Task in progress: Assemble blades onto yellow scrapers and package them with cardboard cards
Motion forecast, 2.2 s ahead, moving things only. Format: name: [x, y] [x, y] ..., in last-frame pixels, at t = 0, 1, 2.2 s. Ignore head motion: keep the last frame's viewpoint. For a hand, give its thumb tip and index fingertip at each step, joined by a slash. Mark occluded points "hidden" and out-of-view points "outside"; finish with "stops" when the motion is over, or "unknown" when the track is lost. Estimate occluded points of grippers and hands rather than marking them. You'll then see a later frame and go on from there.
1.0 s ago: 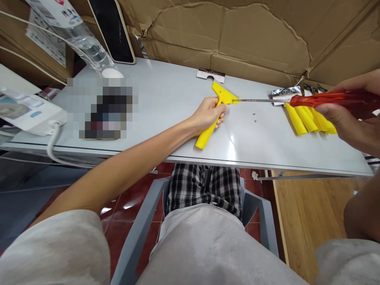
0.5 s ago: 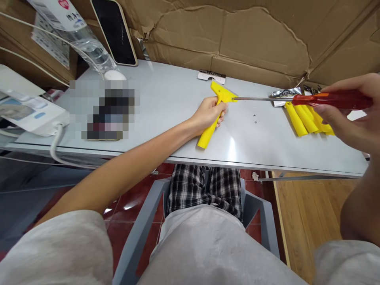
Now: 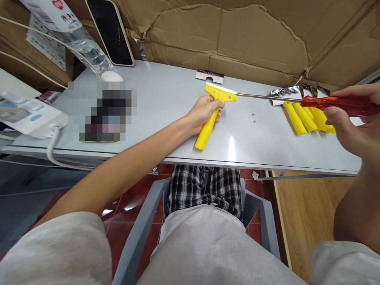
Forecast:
red-handled screwdriver: [312, 101] hidden [294, 108]

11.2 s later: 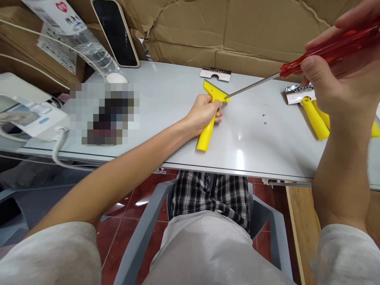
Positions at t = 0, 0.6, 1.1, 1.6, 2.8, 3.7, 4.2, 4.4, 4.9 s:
yellow scraper: [210, 120] [210, 119] [209, 120] [210, 121] [218, 124] [229, 129] stops
red-handled screwdriver: [292, 69] [294, 70] [299, 73] hidden [272, 97] [266, 104] [262, 104] [266, 107] [266, 107]
left hand: [223, 107]/[218, 99] [222, 107]/[215, 98] [222, 107]/[218, 100] [223, 108]/[217, 100] [224, 111]/[220, 108] [211, 93]/[215, 108] [199, 113]/[205, 123] [198, 128]/[203, 122] [202, 132]/[199, 114]
right hand: [300, 63]/[319, 17] [306, 63]/[321, 27] [308, 60]/[319, 41] unknown

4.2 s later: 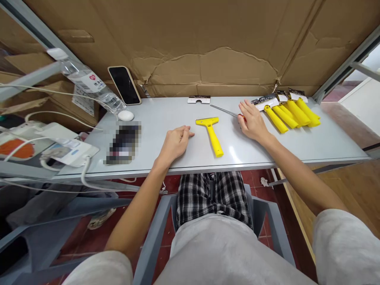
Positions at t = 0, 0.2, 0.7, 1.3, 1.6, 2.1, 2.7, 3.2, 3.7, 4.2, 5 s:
left hand: [189, 128]/[195, 136] [190, 140]/[194, 135] [193, 142]/[189, 130] [193, 143]/[189, 130] [193, 143]/[189, 130] [193, 143]/[189, 130] [194, 143]/[190, 130] [194, 143]/[190, 130] [194, 143]/[190, 130] [193, 143]/[190, 130] [200, 122]/[204, 114]
right hand: [238, 117]/[236, 105] [229, 135]/[228, 117] [222, 143]/[225, 129] [222, 142]/[225, 130] [223, 142]/[226, 129] [222, 142]/[226, 129] [223, 142]/[226, 129] [222, 142]/[226, 129] [222, 142]/[225, 129] [226, 143]/[225, 133] [243, 125]/[240, 127]

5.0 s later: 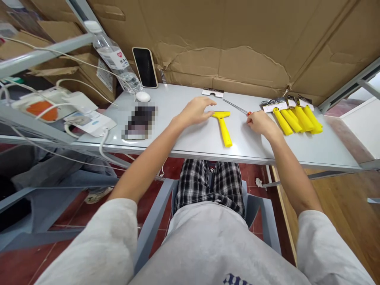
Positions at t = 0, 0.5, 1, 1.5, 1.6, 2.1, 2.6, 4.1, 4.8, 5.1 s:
left hand: [213, 114]/[217, 107] [214, 118]/[221, 113] [215, 117]/[220, 118] [216, 117]/[220, 118] [216, 117]/[220, 118] [216, 117]/[220, 118] [216, 117]/[220, 118] [223, 113]/[221, 118] [223, 103]/[222, 108] [221, 103]/[220, 107]
right hand: [251, 124]/[247, 125] [229, 113]/[229, 113] [225, 116]/[225, 117] [226, 115]/[224, 117] [228, 114]/[224, 116] [231, 113]/[225, 117] [231, 113]/[225, 117] [230, 115]/[223, 118] [231, 118]/[223, 118] [228, 119]/[222, 117]

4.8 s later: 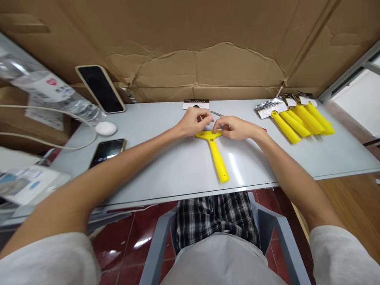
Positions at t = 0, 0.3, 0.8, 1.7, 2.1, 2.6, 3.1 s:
left hand: [212, 118]/[212, 123] [209, 118]/[209, 123] [208, 130]/[210, 131] [203, 140]/[213, 131] [205, 139]/[211, 134] [168, 156]/[171, 145] [109, 169]/[92, 157]
right hand: [224, 132]/[215, 133] [221, 136]/[214, 132] [219, 137]/[216, 131] stops

